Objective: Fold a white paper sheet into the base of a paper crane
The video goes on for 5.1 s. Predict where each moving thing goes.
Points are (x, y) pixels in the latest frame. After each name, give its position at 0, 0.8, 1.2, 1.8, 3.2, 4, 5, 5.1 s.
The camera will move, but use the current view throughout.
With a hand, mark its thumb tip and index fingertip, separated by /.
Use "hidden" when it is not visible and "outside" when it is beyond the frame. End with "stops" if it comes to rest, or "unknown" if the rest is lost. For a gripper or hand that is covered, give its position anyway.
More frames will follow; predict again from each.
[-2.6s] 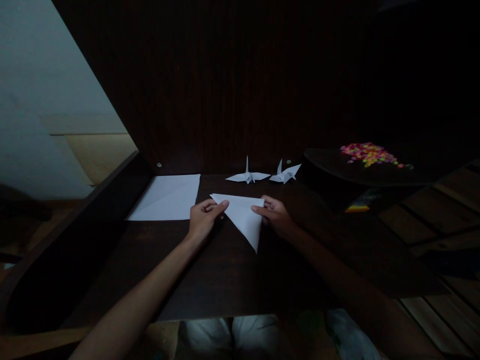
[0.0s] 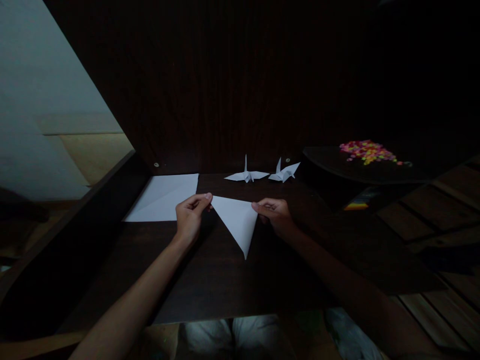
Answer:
folded white paper triangle: (239, 219) (244, 223) (242, 227) (241, 228) (243, 231) (243, 230) (236, 226) (237, 224)
left hand: (213, 196)/(212, 202) (218, 201)/(215, 207) (216, 207)/(213, 214) (215, 209)/(214, 215) (233, 220)/(235, 212) (242, 232)/(243, 213) (238, 228)/(231, 208) (237, 227)/(235, 209)
right hand: (251, 204)/(256, 212) (251, 206)/(257, 212) (248, 214)/(252, 219) (249, 215)/(252, 220) (252, 271)/(249, 220) (254, 254)/(247, 237) (248, 235)/(239, 224) (247, 232)/(238, 220)

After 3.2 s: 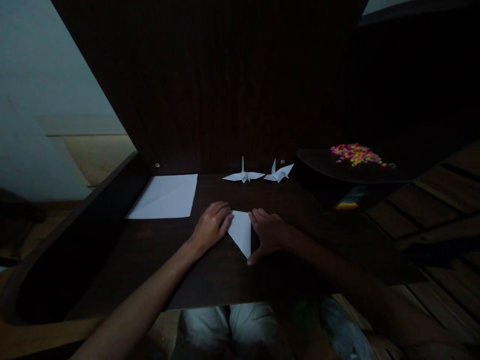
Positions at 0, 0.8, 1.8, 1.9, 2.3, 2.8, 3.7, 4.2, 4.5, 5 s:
folded white paper triangle: (240, 227) (239, 226) (234, 223) (234, 221) (233, 221) (234, 221) (234, 219) (234, 214) (233, 213) (238, 217)
left hand: (230, 217)/(233, 210) (239, 228)/(240, 211) (235, 225)/(228, 206) (235, 224)/(233, 208) (233, 226)/(232, 206) (231, 226)/(226, 205) (232, 224)/(229, 205) (232, 222)/(226, 202) (227, 218)/(216, 201) (218, 215)/(214, 201)
right hand: (248, 264)/(246, 218) (250, 249)/(243, 233) (244, 231)/(236, 221) (243, 229)/(235, 218) (242, 234)/(236, 211) (243, 253)/(238, 213) (244, 222)/(237, 208) (243, 213)/(235, 200) (243, 213)/(235, 201) (246, 217)/(240, 199)

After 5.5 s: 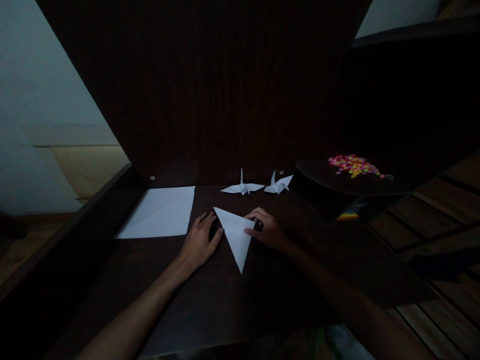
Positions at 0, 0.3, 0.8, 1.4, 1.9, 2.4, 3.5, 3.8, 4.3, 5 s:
folded white paper triangle: (237, 233) (239, 235) (239, 227) (240, 223) (236, 223) (233, 223) (241, 217) (242, 217) (234, 237) (231, 239)
left hand: (220, 229)/(217, 218) (225, 231)/(224, 224) (237, 245)/(233, 229) (237, 254)/(224, 210) (232, 234)/(229, 225) (232, 233)/(230, 232) (236, 263)/(238, 236) (235, 262)/(241, 233) (230, 234)/(231, 233) (237, 248)/(234, 226)
right hand: (246, 229)/(244, 221) (247, 224)/(249, 224) (253, 218)/(257, 220) (260, 221)/(258, 218) (253, 225)/(253, 218) (251, 220)/(248, 218) (257, 214)/(255, 211) (257, 215)/(254, 212) (254, 224)/(248, 220) (254, 226)/(246, 227)

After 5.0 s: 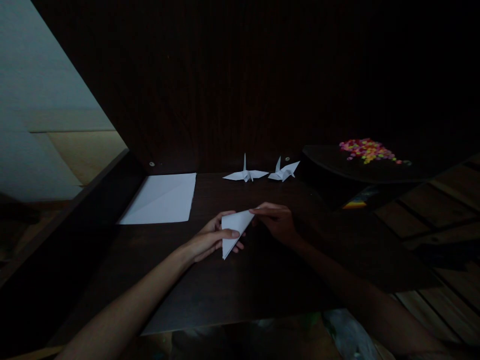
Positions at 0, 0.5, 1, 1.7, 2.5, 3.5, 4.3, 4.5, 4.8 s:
folded white paper triangle: (233, 226) (231, 222) (230, 219) (246, 247) (244, 240) (241, 225) (242, 232) (243, 232) (241, 227)
left hand: (239, 235)/(237, 214) (238, 232)/(234, 212) (239, 230)/(235, 218) (245, 258)/(247, 251) (241, 244)/(237, 247) (230, 213)/(225, 224) (234, 218)/(230, 227) (234, 217)/(229, 228) (230, 214)/(228, 226)
right hand: (257, 213)/(249, 214) (249, 214)/(246, 215) (247, 216)/(246, 217) (238, 240)/(250, 242) (244, 224)/(249, 233) (246, 215)/(249, 223) (243, 222)/(244, 229) (243, 222)/(245, 229) (244, 217)/(246, 222)

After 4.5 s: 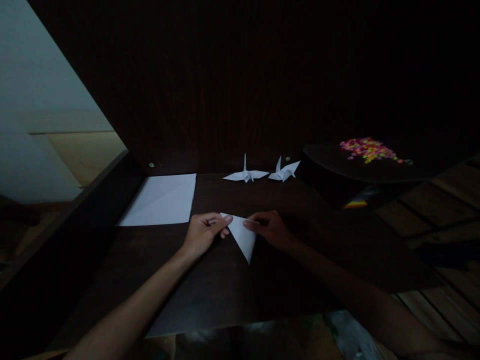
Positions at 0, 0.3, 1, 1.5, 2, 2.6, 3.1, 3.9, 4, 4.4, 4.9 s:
folded white paper triangle: (243, 233) (242, 228) (241, 227) (244, 229) (240, 230) (240, 231) (241, 232) (240, 232) (241, 233) (238, 234) (227, 221)
left hand: (234, 218)/(230, 229) (230, 215)/(228, 226) (227, 213)/(226, 227) (227, 218)/(223, 225) (222, 220)/(218, 227) (222, 220)/(219, 227) (221, 220)/(220, 225) (224, 220)/(227, 213) (234, 232)/(240, 220) (234, 243)/(241, 235) (227, 230)/(232, 227)
right hand: (244, 223)/(245, 229) (244, 218)/(246, 223) (248, 216)/(251, 224) (246, 218)/(249, 223) (245, 221)/(246, 224) (246, 224)/(247, 225) (247, 244)/(246, 223) (248, 262)/(244, 222) (248, 257)/(243, 222) (254, 247)/(239, 230) (245, 236)/(241, 227)

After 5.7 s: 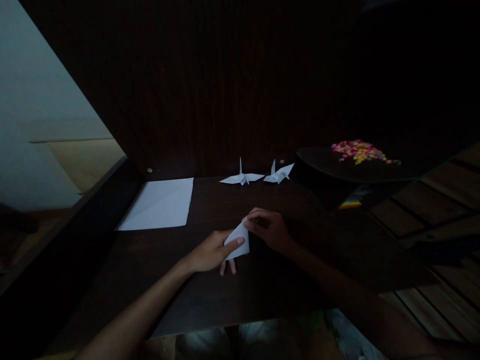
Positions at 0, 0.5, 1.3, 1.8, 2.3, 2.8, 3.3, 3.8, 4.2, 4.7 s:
folded white paper triangle: (239, 242) (241, 244) (241, 240) (244, 246) (242, 244) (242, 246) (243, 234) (243, 221) (243, 213) (245, 215)
left hand: (246, 240)/(245, 251) (247, 243)/(247, 261) (246, 240)/(241, 259) (249, 244)/(248, 264) (247, 240)/(248, 263) (249, 240)/(249, 260) (245, 235)/(244, 248) (239, 229)/(239, 238) (235, 224)/(234, 236) (236, 226)/(236, 238)
right hand: (245, 223)/(245, 225) (243, 225)/(248, 235) (246, 222)/(247, 233) (248, 222)/(247, 234) (244, 225)/(254, 237) (243, 229)/(253, 236) (246, 220)/(252, 229) (246, 216)/(254, 227) (248, 212)/(255, 227) (251, 209)/(256, 223)

